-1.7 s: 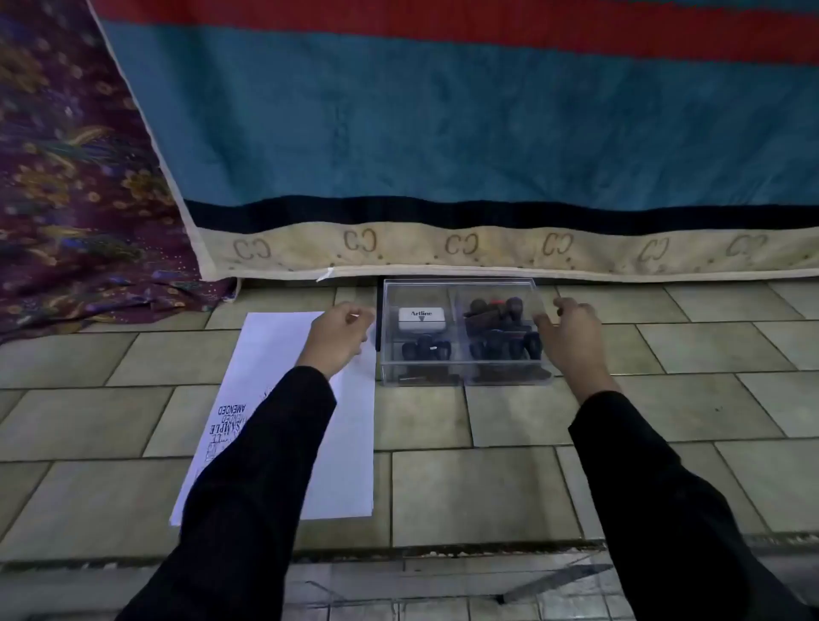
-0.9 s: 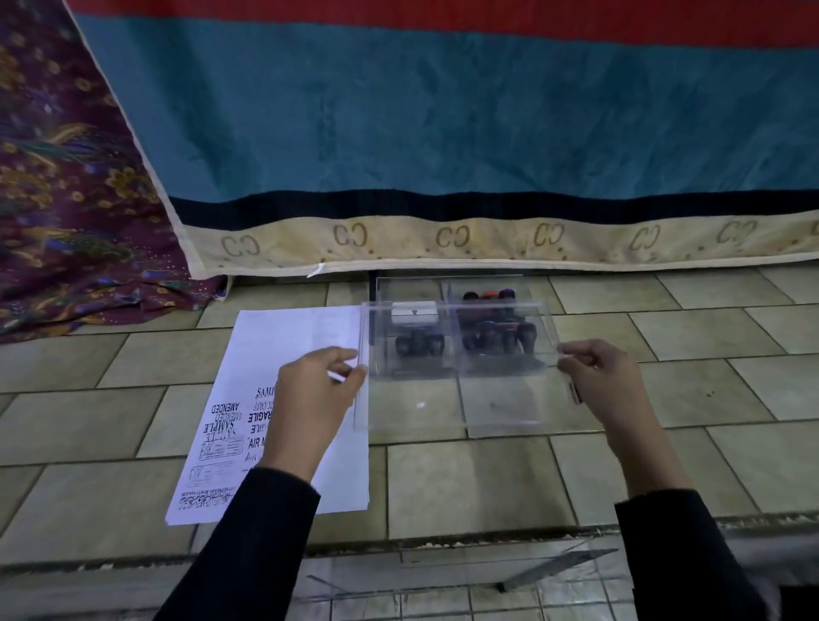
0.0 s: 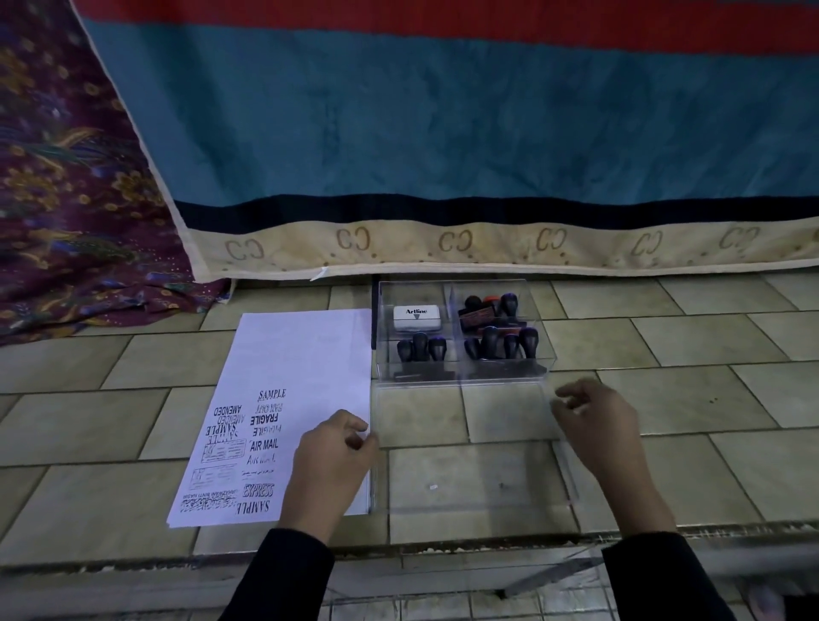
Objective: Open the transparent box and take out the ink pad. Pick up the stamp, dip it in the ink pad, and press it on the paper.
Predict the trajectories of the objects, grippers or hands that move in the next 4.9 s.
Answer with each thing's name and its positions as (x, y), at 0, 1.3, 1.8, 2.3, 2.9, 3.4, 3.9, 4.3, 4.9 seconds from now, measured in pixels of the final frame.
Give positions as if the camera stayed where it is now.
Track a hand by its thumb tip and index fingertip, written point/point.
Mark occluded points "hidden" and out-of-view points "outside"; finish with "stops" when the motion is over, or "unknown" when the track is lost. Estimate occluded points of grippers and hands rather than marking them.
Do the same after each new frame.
ink pad with white hinged lid: (416, 316) (417, 281) (411, 430) (407, 436) (407, 435) (403, 424) stops
left hand: (372, 433)/(369, 430) (346, 420)/(347, 403) (404, 447)/(384, 387) (410, 458)/(395, 404) (410, 460)/(393, 407) (411, 461)/(373, 371) (413, 469)/(383, 381) (413, 467)/(376, 373) (392, 436)/(372, 372)
right hand: (554, 406)/(556, 397) (428, 274)/(429, 264) (415, 408)/(408, 402) (406, 422)/(404, 396) (410, 438)/(408, 414) (425, 382)/(421, 376) (433, 396)/(429, 390) (434, 329)/(426, 327) (420, 333)/(420, 325)

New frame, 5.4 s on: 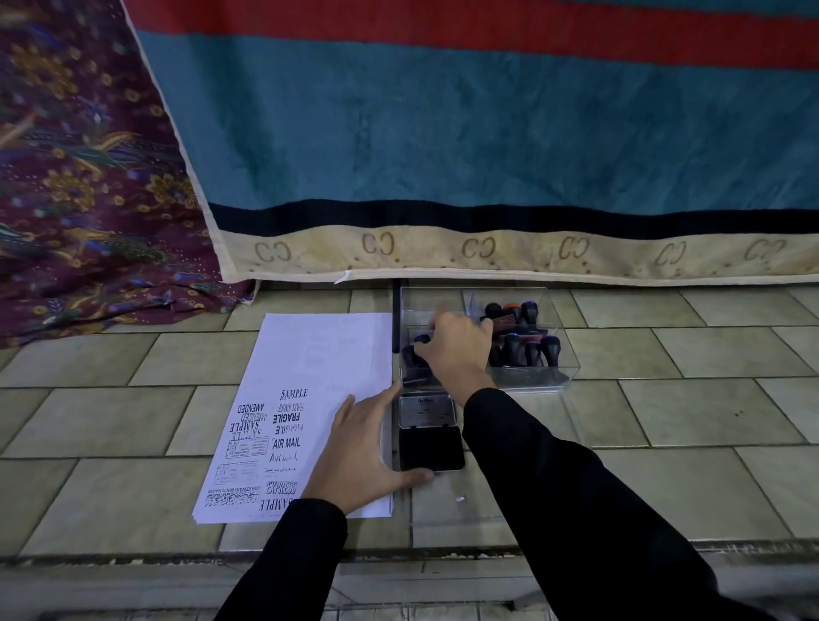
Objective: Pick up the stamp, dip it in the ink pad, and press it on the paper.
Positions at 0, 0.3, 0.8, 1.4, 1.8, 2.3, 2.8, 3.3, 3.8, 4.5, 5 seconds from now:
black stamp with blue top: (436, 340) (434, 335) (442, 420) (431, 436) (363, 471) (301, 502) (409, 437) (429, 438) (427, 440) (302, 494) (302, 490)
left hand: (438, 472)/(402, 377) (436, 474)/(405, 380) (420, 436)/(395, 376) (335, 384)/(350, 371) (255, 401)/(266, 384) (266, 426)/(262, 406) stops
right hand: (422, 339)/(434, 332) (426, 328)/(443, 308) (428, 420)/(438, 391) (425, 437)/(424, 419) (355, 470)/(358, 442) (293, 502)/(291, 478) (406, 432)/(405, 416) (424, 437)/(421, 416) (421, 440)/(418, 417) (297, 490)/(292, 469) (301, 485)/(296, 472)

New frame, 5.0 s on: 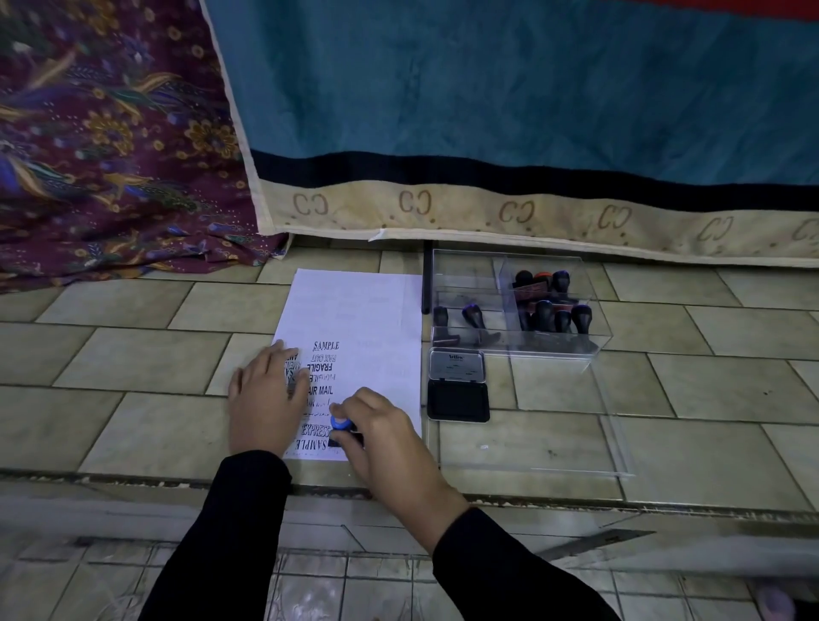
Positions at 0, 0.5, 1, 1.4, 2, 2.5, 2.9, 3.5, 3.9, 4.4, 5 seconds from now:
black stamp with blue top: (343, 429) (431, 299) (467, 273) (462, 287) stops
black stamp with dark blue top: (442, 325) (442, 325) (442, 325) (442, 325) (443, 320) (461, 357) (458, 392) (391, 399) (342, 417) (455, 372) (460, 392)
right hand: (338, 427)/(334, 415) (424, 299)/(439, 283) (466, 266)/(466, 258) (476, 272)/(470, 266) (440, 312)/(441, 308) (453, 354)/(459, 336) (451, 396)/(453, 379) (390, 403)/(391, 376) (336, 421)/(333, 398) (449, 372)/(450, 350) (453, 394)/(451, 374)

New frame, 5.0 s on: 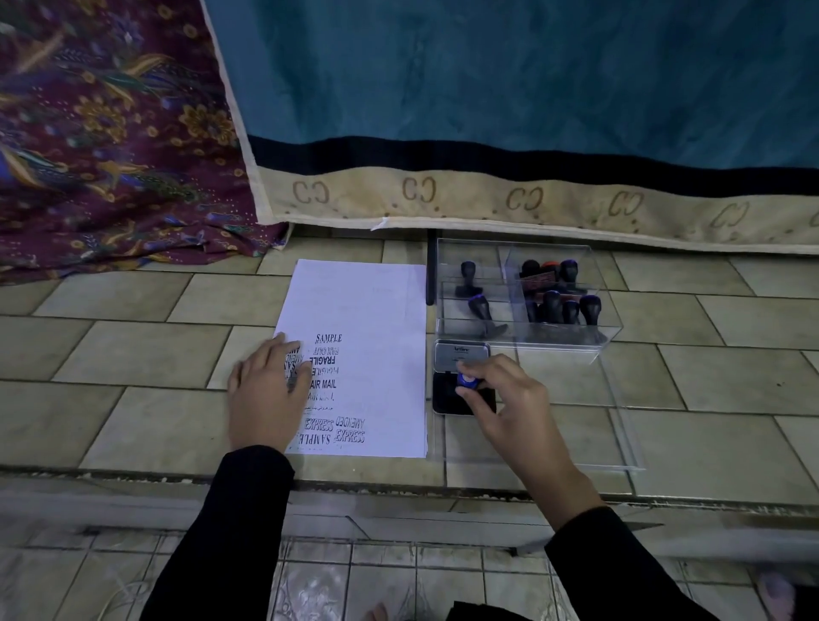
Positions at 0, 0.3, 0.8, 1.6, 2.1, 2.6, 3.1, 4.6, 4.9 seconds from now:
black stamp with dark blue top: (467, 387) (469, 386) (363, 393) (346, 408) (354, 392) (489, 252) (484, 273) stops
black stamp with purple top: (484, 312) (484, 312) (484, 312) (484, 312) (484, 312) (484, 312) (484, 312) (468, 377) (467, 383)
right hand: (459, 388)/(457, 367) (461, 387)/(461, 369) (360, 393)/(361, 373) (344, 405)/(338, 390) (349, 387)/(347, 371) (487, 241)/(490, 233) (497, 263)/(494, 265) (454, 380)/(460, 359) (457, 390)/(459, 361)

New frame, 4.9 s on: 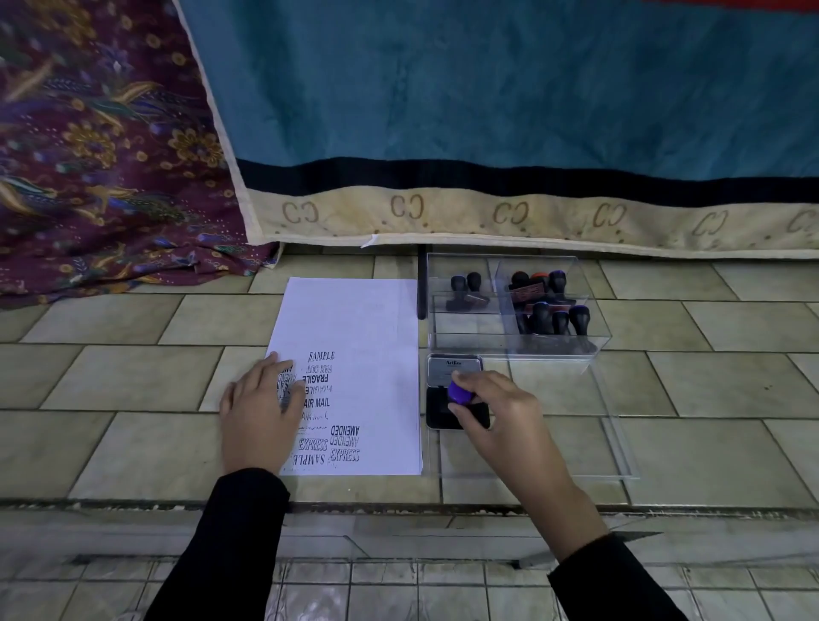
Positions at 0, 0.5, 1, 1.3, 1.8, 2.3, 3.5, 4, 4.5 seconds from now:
black stamp with purple top: (459, 398) (388, 396) (340, 409) (421, 379) (461, 394) (462, 398) (341, 395) (390, 313) (446, 255)
right hand: (450, 405)/(451, 376) (376, 399)/(376, 364) (334, 412)/(330, 383) (412, 378)/(412, 352) (451, 396)/(450, 372) (450, 404)/(450, 380) (335, 387)/(334, 374) (389, 305)/(397, 281) (447, 241)/(448, 237)

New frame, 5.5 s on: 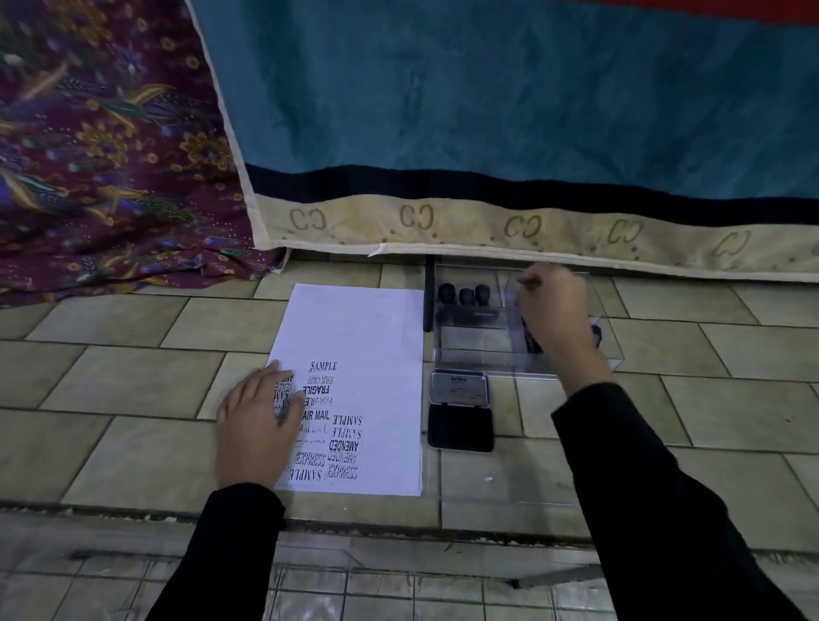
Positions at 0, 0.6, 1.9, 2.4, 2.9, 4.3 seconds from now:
black stamp with blue top: hidden (557, 323) (463, 414) (346, 391) (359, 383) (425, 391)
right hand: (525, 285)/(514, 282) (548, 318)/(560, 296) (455, 415)/(457, 398) (346, 385)/(346, 369) (361, 376)/(364, 361) (426, 390)/(430, 370)

